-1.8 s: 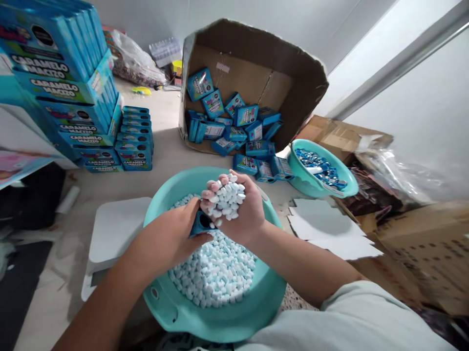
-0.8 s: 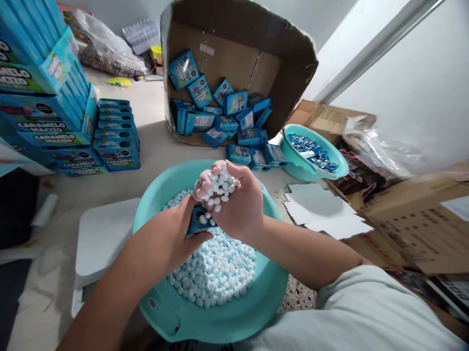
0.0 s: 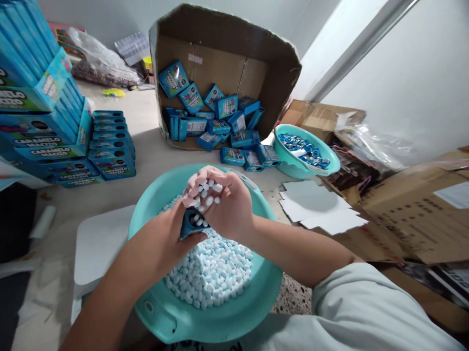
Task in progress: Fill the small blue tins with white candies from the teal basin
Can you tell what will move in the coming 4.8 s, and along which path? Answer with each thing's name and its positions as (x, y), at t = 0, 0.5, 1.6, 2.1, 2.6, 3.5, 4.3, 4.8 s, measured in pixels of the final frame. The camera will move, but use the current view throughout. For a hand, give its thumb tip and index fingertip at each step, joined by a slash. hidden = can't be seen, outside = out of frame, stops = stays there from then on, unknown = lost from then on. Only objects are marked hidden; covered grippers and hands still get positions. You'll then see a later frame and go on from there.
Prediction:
small blue candy tin: (191, 225) (191, 223) (184, 205) (184, 206) (182, 208) (169, 194) (168, 192) (171, 195)
handful of white candies: (206, 196) (198, 207) hidden hidden hidden hidden hidden hidden
left hand: (200, 227)/(197, 199) (199, 225)/(198, 203) (195, 209)/(179, 188) (194, 211)/(182, 195) (193, 211)/(185, 195) (178, 200)/(161, 183) (174, 199)/(157, 182) (175, 203)/(161, 185)
right hand: (211, 171)/(202, 183) (215, 154)/(194, 198) (201, 192)/(199, 196) (201, 193)/(198, 202) (201, 199)/(191, 205) (204, 186)/(196, 174) (161, 239)/(162, 257) (174, 217)/(162, 231)

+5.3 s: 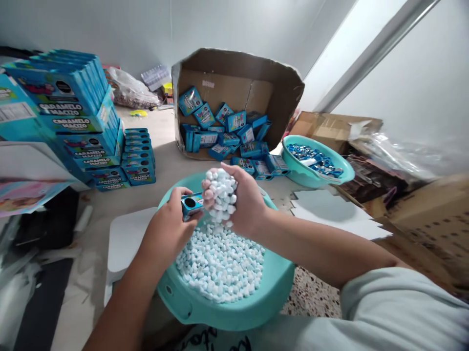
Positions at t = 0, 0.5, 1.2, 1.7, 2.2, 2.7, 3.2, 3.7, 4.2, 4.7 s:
small blue candy tin: (193, 206) (197, 215) (200, 220) (198, 220) (198, 219) (198, 218) (199, 217) (199, 212) (192, 201) (193, 204)
handful of white candies: (221, 195) (213, 187) (214, 189) (211, 191) (210, 190) (207, 201) (206, 197) (205, 194) (204, 192) (196, 199)
left hand: (194, 212)/(190, 197) (205, 220)/(201, 206) (208, 223)/(204, 207) (207, 221)/(204, 206) (211, 221)/(206, 208) (211, 219)/(204, 205) (211, 219)/(207, 205) (209, 214)/(201, 206) (202, 202)/(184, 191) (204, 205)/(191, 194)
right hand: (216, 164)/(212, 175) (213, 159)/(212, 172) (216, 158)/(215, 179) (214, 156)/(214, 182) (214, 153)/(213, 182) (211, 156)/(200, 177) (216, 147)/(195, 181) (218, 153)/(188, 198) (207, 177)/(204, 176) (204, 195)/(200, 205)

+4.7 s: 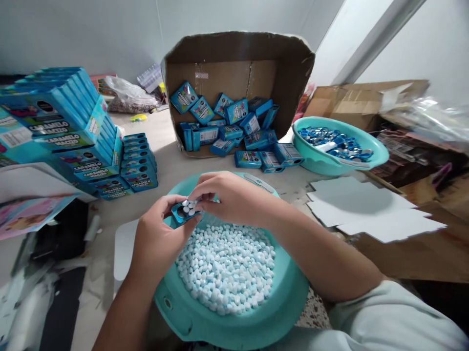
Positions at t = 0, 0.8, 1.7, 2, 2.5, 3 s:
small blue candy tin: (186, 211) (180, 201) (180, 183) (199, 153) (196, 159) (186, 169)
left hand: (198, 212)/(185, 200) (188, 206)/(172, 191) (103, 231)/(97, 230) (99, 226)/(99, 227) (65, 230)/(67, 233) (39, 257)/(40, 263)
right hand: (197, 201)/(193, 211) (177, 220)/(168, 188) (182, 194)/(180, 174) (198, 164)/(202, 140) (199, 177)/(202, 150) (187, 187)/(187, 160)

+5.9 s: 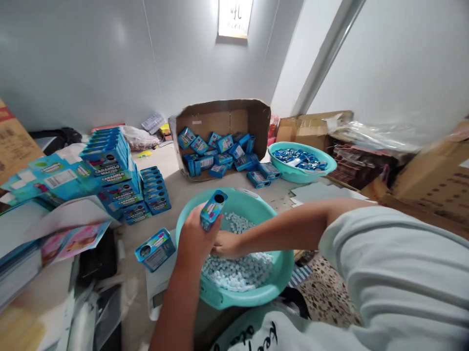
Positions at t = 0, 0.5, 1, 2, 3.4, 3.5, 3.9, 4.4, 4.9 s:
small blue candy tin: (213, 209) (213, 220) (201, 217) (203, 223) (204, 218) (202, 218) (200, 217) stops
handful of white candies: hidden hidden (227, 229) (226, 195) hidden hidden hidden hidden hidden
left hand: (218, 215)/(211, 205) (212, 225)/(207, 218) (210, 217)/(200, 209) (224, 224)/(212, 210) (222, 220)/(211, 208) (222, 218)/(210, 206) (219, 218)/(211, 207) (219, 217)/(208, 207) (219, 218)/(206, 207)
right hand: (208, 258)/(207, 247) (202, 244)/(199, 257) (218, 212)/(221, 219) (219, 179)/(223, 184) (215, 187)/(206, 196) (211, 192)/(205, 198) (210, 209)/(209, 209) (208, 206)/(206, 206) (225, 180)/(221, 180)

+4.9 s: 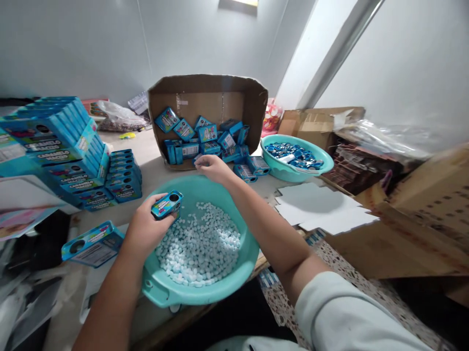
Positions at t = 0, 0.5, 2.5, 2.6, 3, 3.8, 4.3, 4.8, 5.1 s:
small blue candy tin: (167, 205) (166, 201) (165, 202) (165, 203) (161, 198) (160, 199) (161, 200) (157, 200) (170, 213)
handful of white candies: hidden hidden hidden hidden hidden hidden (181, 252) (182, 218) (192, 196)
left hand: (179, 211)/(170, 196) (171, 208)/(160, 189) (167, 211)/(160, 197) (167, 212)/(160, 197) (164, 208)/(155, 192) (162, 209)/(155, 195) (164, 209)/(156, 194) (162, 206)/(152, 193) (172, 219)/(172, 204)
right hand: (199, 168)/(194, 168) (185, 228)/(176, 215) (179, 246)/(188, 257) (179, 243)/(185, 258) (171, 220)/(175, 231) (154, 240)/(155, 251) (167, 228)/(155, 249) (177, 195)/(170, 201) (190, 176)/(181, 177)

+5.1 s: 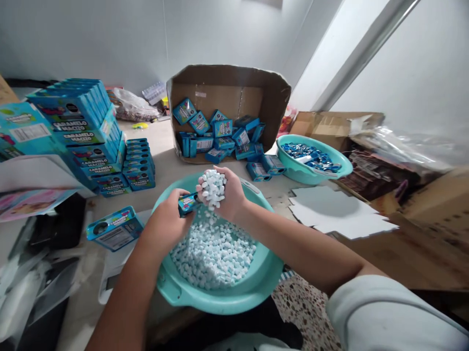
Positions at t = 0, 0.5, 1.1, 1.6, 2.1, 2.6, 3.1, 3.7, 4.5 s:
small blue candy tin: (188, 204) (198, 211) (192, 208) (185, 202) (185, 200) (183, 200) (185, 198) stops
handful of white candies: (213, 188) (217, 183) (207, 195) (198, 195) (190, 194) (187, 193) (191, 189) hidden hidden
left hand: (191, 210)/(190, 195) (202, 220)/(201, 204) (202, 215)/(198, 199) (195, 206)/(191, 192) (191, 205)/(187, 190) stops
right hand: (211, 168)/(204, 168) (216, 162)/(215, 170) (211, 166)/(209, 175) (189, 187)/(192, 187) (194, 190)/(193, 195) (191, 189)/(190, 191) (192, 188)/(194, 188) (201, 183)/(189, 184) (207, 187)/(193, 193)

